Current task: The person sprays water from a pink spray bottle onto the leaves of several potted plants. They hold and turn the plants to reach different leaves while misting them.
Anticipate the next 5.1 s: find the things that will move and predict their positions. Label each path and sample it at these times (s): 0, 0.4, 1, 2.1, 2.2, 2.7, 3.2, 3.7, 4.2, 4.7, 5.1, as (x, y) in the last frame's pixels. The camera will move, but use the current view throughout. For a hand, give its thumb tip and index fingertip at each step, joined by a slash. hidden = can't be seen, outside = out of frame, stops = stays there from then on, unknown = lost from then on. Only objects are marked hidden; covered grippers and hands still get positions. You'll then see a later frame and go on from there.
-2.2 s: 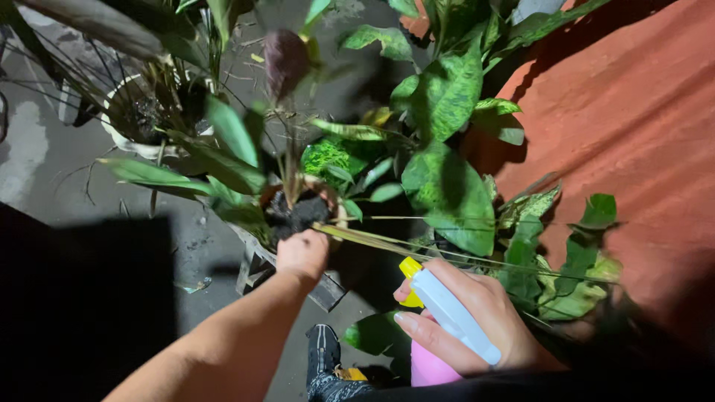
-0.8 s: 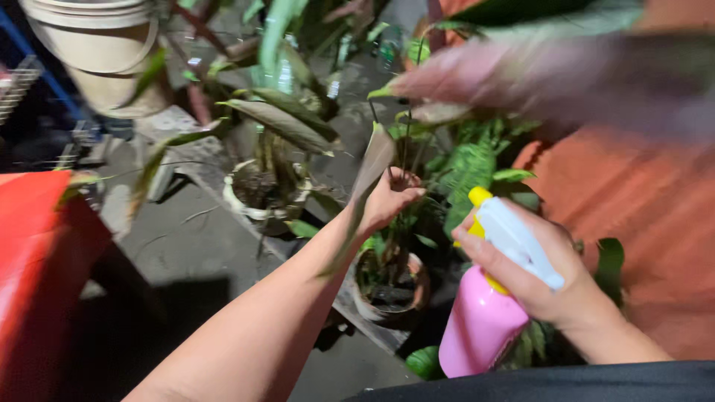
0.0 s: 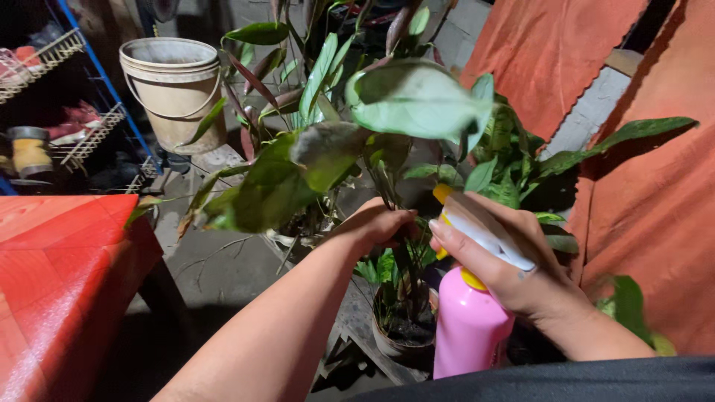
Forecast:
pink spray bottle: (474, 301) (458, 296) (476, 334) (489, 367) (482, 371) (460, 368) (454, 364) (483, 347) (522, 319) (527, 311) (524, 313)
long-stemmed plant in terracotta pot: (400, 251) (397, 257) (402, 269) (405, 280) (404, 280) (403, 288) (400, 288) (403, 288) (407, 285) stops
left hand: (415, 212)/(414, 228) (413, 214)/(400, 231) (407, 222)/(401, 232) (347, 228)/(352, 233) (338, 233)/(343, 239) (318, 259)/(323, 266) (316, 264)/(323, 273) (318, 265)/(322, 272) (324, 258)/(327, 266) (326, 254)/(331, 263) (338, 242)/(340, 247)
right hand: (442, 232)/(444, 233) (428, 242)/(429, 226) (437, 280)/(445, 280) (462, 359)/(457, 334) (452, 363)/(456, 353) (435, 364)/(438, 348) (427, 360)/(436, 351) (460, 295)/(463, 279) (511, 249)/(506, 244) (518, 238)/(514, 238) (510, 243)/(511, 244)

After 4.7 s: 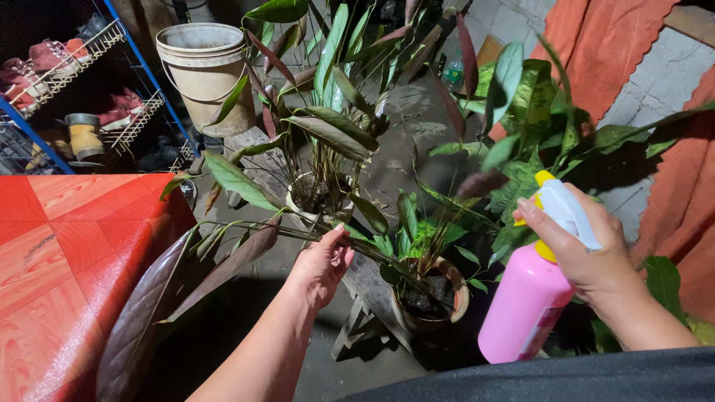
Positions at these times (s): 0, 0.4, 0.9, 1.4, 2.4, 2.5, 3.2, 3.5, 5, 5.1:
pink spray bottle: (534, 284) (531, 285) (509, 319) (438, 278) (434, 317) (452, 323) (495, 328) (494, 330) (535, 384) (536, 384)
long-stemmed plant in terracotta pot: (420, 257) (419, 257) (420, 255) (389, 241) (380, 235) (397, 235) (423, 251) (423, 253) (434, 262) (434, 263)
left hand: (339, 227)/(344, 236) (351, 216)/(354, 221) (362, 204)/(365, 211) (342, 166)/(341, 163) (293, 163)/(307, 179) (301, 165)/(312, 177) (337, 167)/(342, 179) (338, 168)/(344, 179) (394, 229)/(388, 241) (393, 233)/(387, 245)
right hand: (528, 209)/(526, 210) (520, 214)/(522, 216) (468, 269)/(475, 256) (382, 217)/(397, 210) (392, 279)/(399, 265) (411, 287)/(418, 274) (465, 321)/(463, 305) (467, 323)/(465, 303) (504, 347)/(516, 345) (506, 345)/(514, 344)

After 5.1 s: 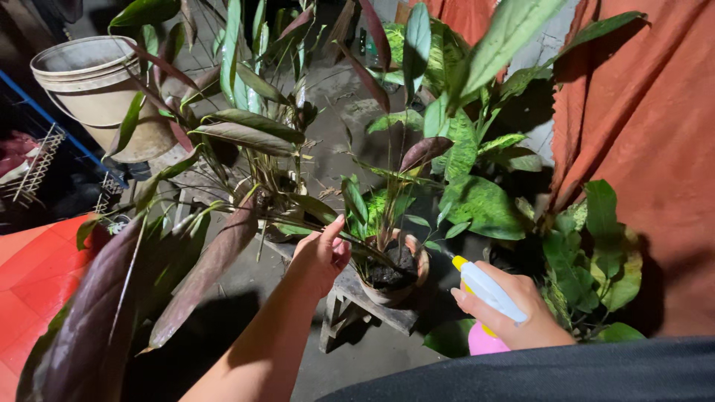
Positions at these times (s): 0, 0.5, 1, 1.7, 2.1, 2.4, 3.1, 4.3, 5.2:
pink spray bottle: (488, 324) (490, 304) (480, 289) (487, 276) (498, 271) (502, 277) (498, 292) (474, 225) (463, 245)
long-stemmed plant in terracotta pot: (384, 238) (381, 240) (379, 239) (378, 237) (379, 238) (375, 221) (389, 235) (377, 238) (377, 237)
left hand: (338, 219)/(336, 232) (336, 228)/(326, 247) (333, 233)/(328, 249) (334, 239)/(330, 254) (343, 242)/(355, 265) (441, 227)/(447, 198) (367, 213)/(315, 202) (353, 230)/(306, 216) (351, 230)/(306, 220)
right hand: (457, 297)/(465, 294) (460, 257)/(460, 249) (451, 242)/(455, 234) (468, 222)/(470, 216) (479, 214)/(477, 215) (480, 222)/(481, 220) (471, 282)/(482, 277) (448, 158)/(447, 161) (440, 193)/(445, 189)

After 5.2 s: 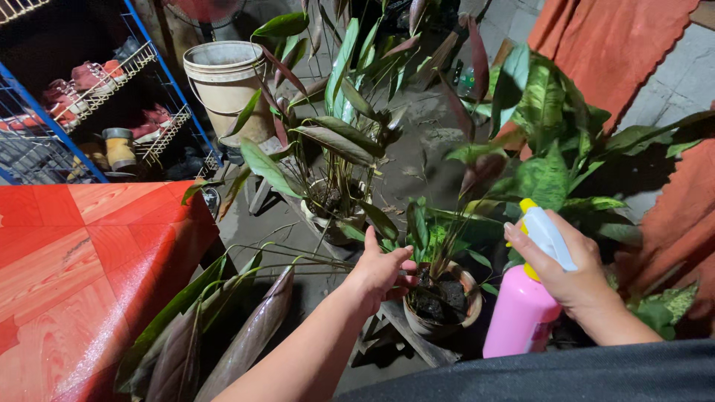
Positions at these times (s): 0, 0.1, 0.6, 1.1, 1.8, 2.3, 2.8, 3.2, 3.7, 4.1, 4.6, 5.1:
pink spray bottle: (526, 295) (531, 303) (503, 335) (483, 341) (521, 315) (518, 313) (546, 321) (458, 272) (336, 222) (312, 218) (313, 208) (321, 212)
long-stemmed plant in terracotta pot: (433, 262) (433, 264) (431, 261) (425, 264) (431, 263) (435, 260) (462, 270) (399, 172) stops
left hand: (409, 249)/(369, 229) (409, 250)/(369, 229) (404, 262)/(366, 238) (401, 261)/(369, 239) (407, 280)/(379, 257) (400, 267)/(383, 255) (506, 257)/(511, 254) (396, 224)/(402, 226) (281, 199)/(290, 200) (249, 190)/(247, 191) (236, 185)/(254, 202) (294, 171)/(294, 173)
right hand: (512, 234)/(518, 231) (514, 240)/(512, 240) (478, 316)/(480, 295) (453, 334)/(454, 316) (500, 263)/(507, 257) (496, 273)/(502, 265) (513, 286)/(507, 269) (427, 233)/(433, 226) (319, 177)/(332, 180) (295, 180)/(303, 182) (290, 176)/(302, 172) (295, 183)/(309, 180)

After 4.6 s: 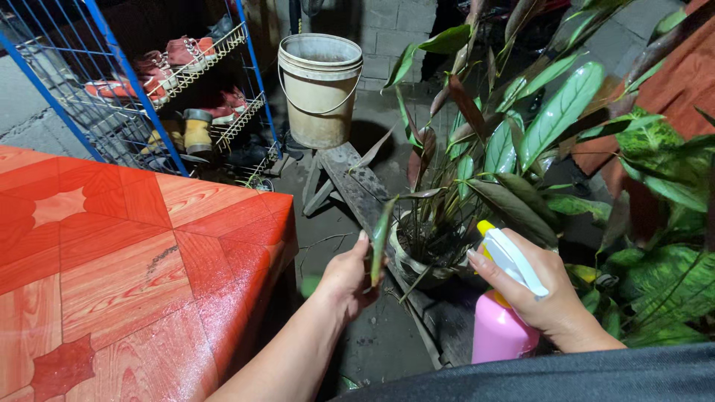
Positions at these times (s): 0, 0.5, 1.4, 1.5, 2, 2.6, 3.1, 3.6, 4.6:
pink spray bottle: (505, 315) (522, 327) (534, 335) (533, 334) (525, 328) (529, 321) (538, 317) (525, 312) (540, 301)
long-leaved plant in white pot: (458, 173) (468, 173) (468, 172) (469, 172) (468, 173) (470, 173) (470, 172) (465, 172) (478, 170)
left hand: (365, 232)/(382, 257) (449, 236)/(443, 235) (465, 222)/(471, 237) (457, 217)/(469, 237) (455, 218)/(462, 227) (455, 212)/(462, 229) (461, 212)/(467, 227) (402, 210)/(431, 234) (466, 175)/(480, 183)
right hand: (475, 261)/(484, 254) (485, 276)/(494, 268) (491, 280)/(506, 279) (488, 280)/(504, 275) (479, 281)/(495, 281) (485, 272)/(504, 270) (500, 265)/(511, 265) (492, 270)/(499, 269) (504, 239)/(507, 239)

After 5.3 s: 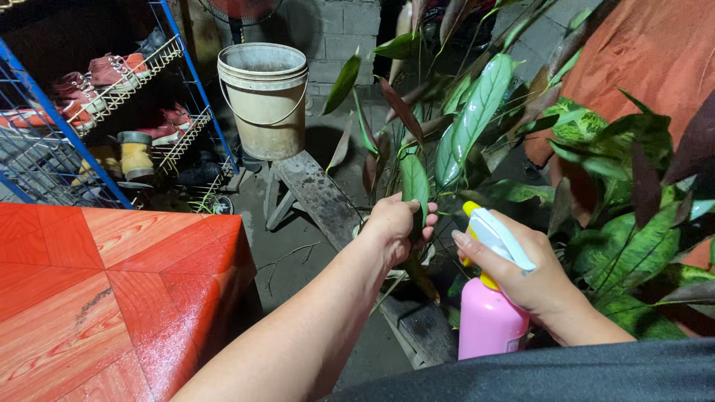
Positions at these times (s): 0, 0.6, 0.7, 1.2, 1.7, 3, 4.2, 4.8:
pink spray bottle: (494, 301) (503, 297) (503, 294) (525, 279) (534, 268) (550, 244) (502, 319) (509, 310)
right hand: (461, 242)/(463, 233) (478, 234)/(481, 240) (480, 233)/(483, 238) (512, 204)/(512, 213) (533, 185)/(531, 177) (558, 152)/(556, 156) (460, 269)/(466, 265) (479, 254)/(482, 247)

